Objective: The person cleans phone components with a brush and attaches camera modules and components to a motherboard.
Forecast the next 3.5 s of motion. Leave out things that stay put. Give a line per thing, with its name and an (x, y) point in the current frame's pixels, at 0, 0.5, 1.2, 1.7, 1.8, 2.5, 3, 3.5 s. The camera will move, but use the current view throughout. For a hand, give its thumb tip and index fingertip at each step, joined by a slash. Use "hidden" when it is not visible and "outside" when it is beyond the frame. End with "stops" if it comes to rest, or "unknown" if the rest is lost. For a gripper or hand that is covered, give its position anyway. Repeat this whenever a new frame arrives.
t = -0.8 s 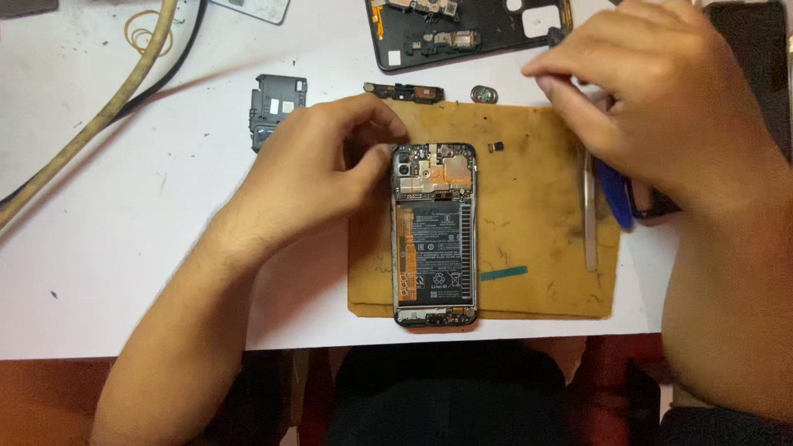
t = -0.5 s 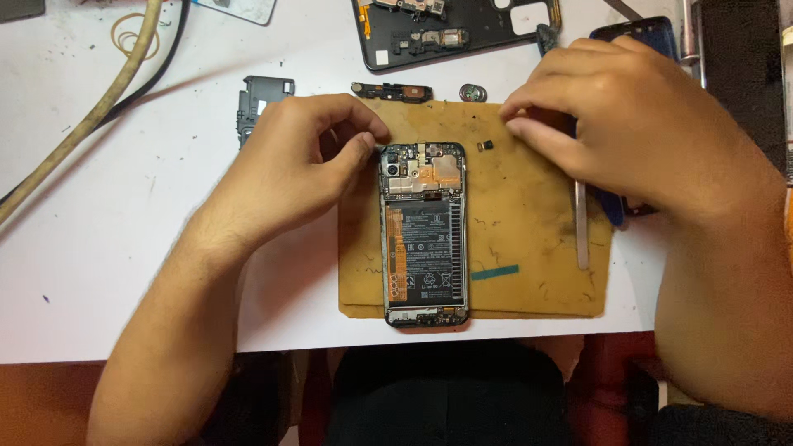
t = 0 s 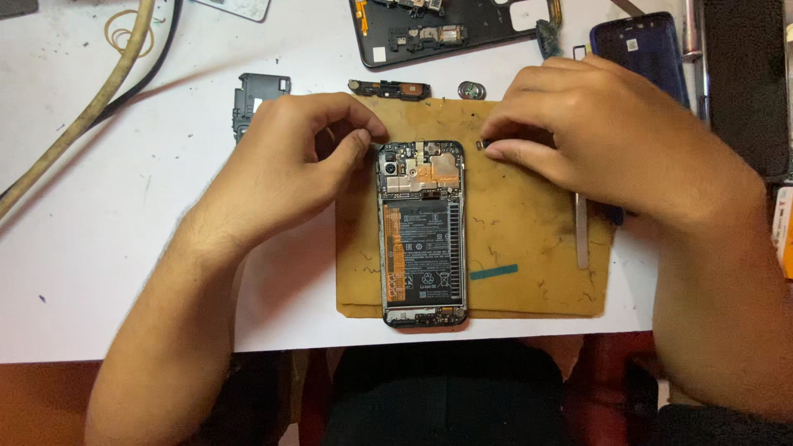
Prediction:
small black camera module: (483, 144) (487, 142) (387, 188) (386, 184) (384, 184) (384, 185) (382, 183) hidden
left hand: (363, 139)/(384, 142) (362, 146)/(370, 158) (362, 175)/(358, 175) (364, 183)/(364, 181) (361, 178)/(364, 180) (360, 174)/(368, 182) (368, 175)/(362, 177) (367, 176)/(361, 178)
right hand: (491, 154)/(492, 142) (491, 147)/(498, 137) (391, 194)/(401, 186) (391, 185)/(401, 185) (390, 185)/(400, 185) (388, 184)/(401, 186) (393, 187)/(393, 175) (417, 156)/(389, 181)

